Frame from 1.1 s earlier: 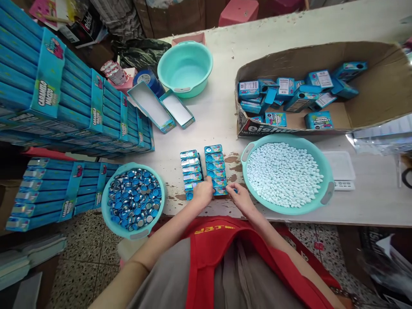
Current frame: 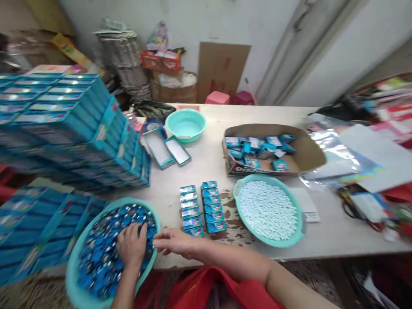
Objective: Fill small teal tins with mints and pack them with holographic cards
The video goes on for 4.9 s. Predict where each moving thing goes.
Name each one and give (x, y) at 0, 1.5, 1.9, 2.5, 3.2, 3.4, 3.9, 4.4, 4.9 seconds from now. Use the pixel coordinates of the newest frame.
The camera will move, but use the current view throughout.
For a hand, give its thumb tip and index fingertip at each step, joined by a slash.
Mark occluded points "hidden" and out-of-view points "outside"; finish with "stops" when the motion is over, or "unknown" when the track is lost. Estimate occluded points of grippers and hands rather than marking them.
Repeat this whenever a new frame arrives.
holographic sticker sheet: hidden (382, 153) (381, 170) (256, 264) outside (180, 297) outside outside outside
right hand: (150, 245)/(149, 243) (385, 152)/(381, 150) outside/(408, 189) (294, 276)/(285, 277) (226, 257)/(225, 233) (210, 280)/(208, 253) (232, 302)/(229, 276) (245, 301)/(239, 256) (253, 302)/(247, 275)

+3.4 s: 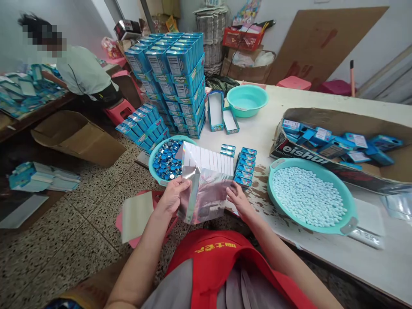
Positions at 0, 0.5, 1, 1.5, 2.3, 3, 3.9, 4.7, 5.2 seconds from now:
holographic sticker sheet: (206, 182) (213, 191) (222, 200) (224, 201) (226, 211) (214, 204) (208, 201) (211, 200) (232, 205)
left hand: (193, 181)/(192, 178) (186, 186)/(181, 184) (198, 200)/(195, 189) (199, 197)/(197, 186) (213, 196)/(212, 201) (197, 177)/(195, 183) (205, 200)/(209, 189) (207, 182)/(200, 190) (227, 194)/(224, 197)
right hand: (227, 188)/(229, 183) (239, 196)/(242, 191) (250, 199)/(256, 187) (257, 200)/(257, 194) (224, 203)/(223, 196) (244, 197)/(243, 204) (224, 190)/(224, 180) (232, 183)/(235, 189) (281, 203)/(276, 206)

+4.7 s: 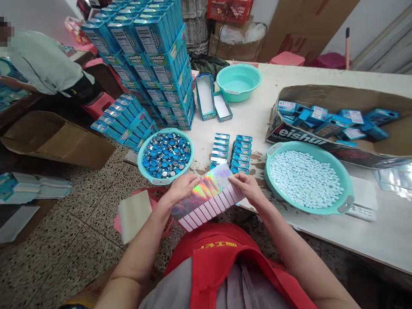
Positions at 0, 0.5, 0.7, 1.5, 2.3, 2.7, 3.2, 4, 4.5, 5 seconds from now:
holographic sticker sheet: (207, 197) (229, 199) (241, 198) (235, 194) (237, 187) (237, 188) (235, 188) (235, 187) (236, 181) (229, 182)
teal basin of white mints: (307, 178) (307, 178) (305, 172) (315, 174) stops
small holographic sticker strip: hidden hidden hidden hidden hidden hidden hidden hidden (254, 168) (214, 165)
left hand: (201, 178)/(194, 188) (224, 187)/(221, 190) (234, 187)/(231, 190) (234, 179)/(233, 183) (247, 178)/(246, 179) (251, 177)/(250, 181) (251, 177)/(250, 180) (249, 176)/(250, 179) (254, 168)/(251, 173) (209, 161)/(211, 161)
right hand: (228, 177)/(232, 182) (279, 191)/(274, 194) (293, 194)/(294, 195) (271, 191)/(268, 192) (259, 179)/(256, 172) (258, 182)/(254, 173) (259, 185)/(255, 177) (260, 182)/(258, 185) (259, 163)/(260, 168) (219, 162)/(219, 166)

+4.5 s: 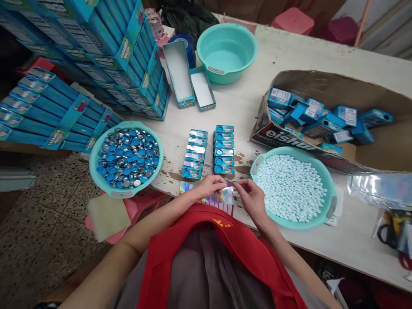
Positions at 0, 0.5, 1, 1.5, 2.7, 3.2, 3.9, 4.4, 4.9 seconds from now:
holographic sticker sheet: (209, 195) (200, 196) (200, 196) (200, 196) (210, 196) stops
row of small teal tins: (194, 154) (194, 154) (194, 154) (195, 155) (187, 141) stops
small holographic sticker strip: (229, 183) (185, 174) (188, 175) (190, 175) (180, 159) stops
left hand: (228, 185)/(225, 188) (179, 171)/(182, 170) (179, 172)/(181, 169) (180, 167)/(181, 161) (222, 185)/(222, 189) (221, 183)/(222, 186) (214, 169)/(216, 168) (211, 178)/(214, 166) (219, 188)/(219, 186)
right hand: (233, 182)/(234, 185) (190, 175)/(191, 177) (194, 175)/(201, 175) (191, 173)/(198, 166) (230, 190)/(228, 182) (230, 196)/(229, 198) (226, 168)/(227, 171) (226, 165)/(234, 166) (228, 190)/(228, 186)

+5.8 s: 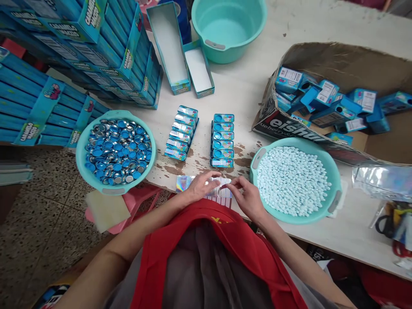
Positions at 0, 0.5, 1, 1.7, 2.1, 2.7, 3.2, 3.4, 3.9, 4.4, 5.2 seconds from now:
small holographic sticker strip: (222, 182) (218, 152) (220, 153) stops
small holographic sticker strip: hidden hidden hidden hidden hidden (221, 171) (219, 144) stops
left hand: (220, 182)/(221, 177) (211, 153)/(213, 151) (206, 161)/(212, 151) (211, 181)/(212, 183) (209, 177)/(211, 180) (219, 173)/(218, 176) (210, 143)/(213, 140) (207, 148)/(211, 143) (208, 184)/(206, 177) (204, 177)/(205, 181) (215, 157)/(217, 159)
right hand: (228, 184)/(230, 188) (224, 154)/(224, 157) (226, 151)/(235, 148) (222, 184)/(219, 178) (215, 190)/(212, 186) (226, 169)/(228, 172) (226, 144)/(231, 143) (226, 144)/(235, 142) (229, 173)/(228, 170) (211, 187)/(206, 181) (224, 155)/(226, 157)

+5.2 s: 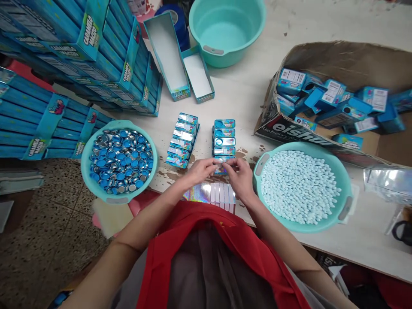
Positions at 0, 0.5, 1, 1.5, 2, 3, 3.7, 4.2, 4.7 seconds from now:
small holographic sticker strip: (221, 163) (221, 142) stops
small holographic sticker strip: hidden hidden hidden hidden (212, 192) (221, 134) stops
small holographic sticker strip: hidden hidden hidden hidden hidden hidden hidden (204, 189) (215, 163)
left hand: (217, 166)/(218, 167) (212, 143)/(213, 139) (207, 173)/(207, 173) (203, 184)/(203, 188) (203, 178)/(205, 182) (210, 135)/(212, 128) (199, 186)/(199, 187) (197, 183)/(199, 186) (212, 163)/(212, 166)
right hand: (226, 163)/(228, 165) (227, 141)/(234, 138) (235, 150)/(238, 147) (211, 190)/(208, 183) (213, 192)/(215, 196) (228, 132)/(234, 130) (211, 187)/(206, 183) (205, 195)/(205, 196) (220, 159)/(221, 161)

